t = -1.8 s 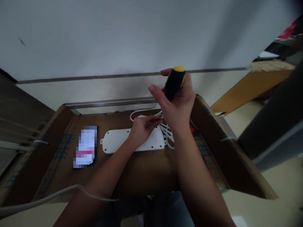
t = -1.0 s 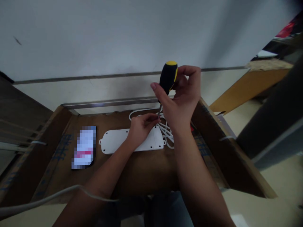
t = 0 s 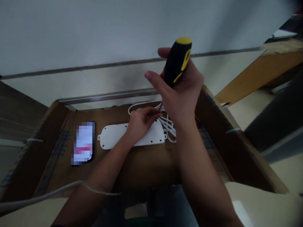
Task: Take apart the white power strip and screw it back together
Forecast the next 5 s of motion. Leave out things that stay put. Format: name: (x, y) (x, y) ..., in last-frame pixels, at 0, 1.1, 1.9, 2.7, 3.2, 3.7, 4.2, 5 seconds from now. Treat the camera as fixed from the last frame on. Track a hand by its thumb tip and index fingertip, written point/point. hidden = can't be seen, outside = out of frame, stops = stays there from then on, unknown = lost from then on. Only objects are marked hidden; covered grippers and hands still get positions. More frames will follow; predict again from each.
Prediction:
black and yellow screwdriver: (172, 74) (166, 66) (166, 72) (166, 73) (175, 73) (176, 72) (179, 76) (182, 81)
left hand: (161, 115)/(160, 114) (155, 123)/(157, 120) (157, 118)/(158, 118) (160, 116)/(157, 118) (162, 116)/(159, 116) (154, 115)/(159, 111) (157, 149)/(158, 120) (155, 144)/(157, 117)
right hand: (145, 73)/(159, 57) (163, 58)/(180, 59) (155, 67)/(170, 61) (150, 72)/(168, 61) (156, 67)/(179, 55) (185, 56)/(180, 47) unknown

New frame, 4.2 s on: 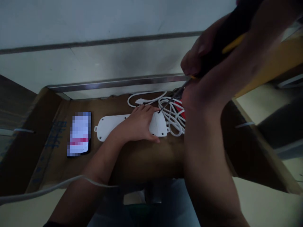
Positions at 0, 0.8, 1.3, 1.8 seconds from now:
black and yellow screwdriver: (196, 50) (199, 58) (198, 59) hidden
left hand: (158, 143)/(160, 111) (156, 137)/(159, 109) (156, 134)/(158, 107) (157, 134)/(158, 106)

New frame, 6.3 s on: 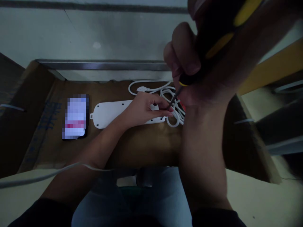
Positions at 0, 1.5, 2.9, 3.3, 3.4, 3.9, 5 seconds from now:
black and yellow screwdriver: (208, 54) hidden hidden hidden hidden (232, 53) hidden
left hand: (177, 116)/(168, 114) (170, 118)/(167, 116) (159, 121)/(169, 117) (168, 121)/(166, 118) (167, 120)/(166, 116) (148, 144)/(149, 144) (148, 121)/(149, 115)

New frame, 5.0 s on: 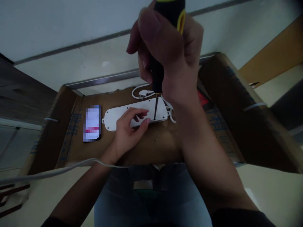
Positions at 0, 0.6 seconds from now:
left hand: (148, 119)/(149, 114) (159, 119)/(161, 113)

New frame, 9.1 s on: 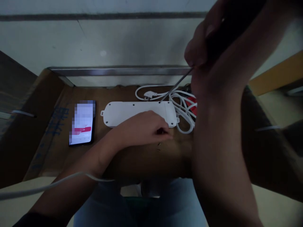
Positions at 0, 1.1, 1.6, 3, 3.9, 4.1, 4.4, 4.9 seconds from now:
black and yellow screwdriver: (218, 41) (194, 35) (200, 28) (197, 11) (193, 7) (194, 9) (196, 11) (204, 16)
left hand: (171, 137)/(166, 140) (178, 86)/(176, 93) (173, 88)/(175, 88) (169, 93)/(172, 90) (165, 96)/(169, 96) (167, 97)/(166, 96) (171, 94)/(163, 96) (169, 95)/(166, 96)
right hand: outside/(214, 16) outside unknown

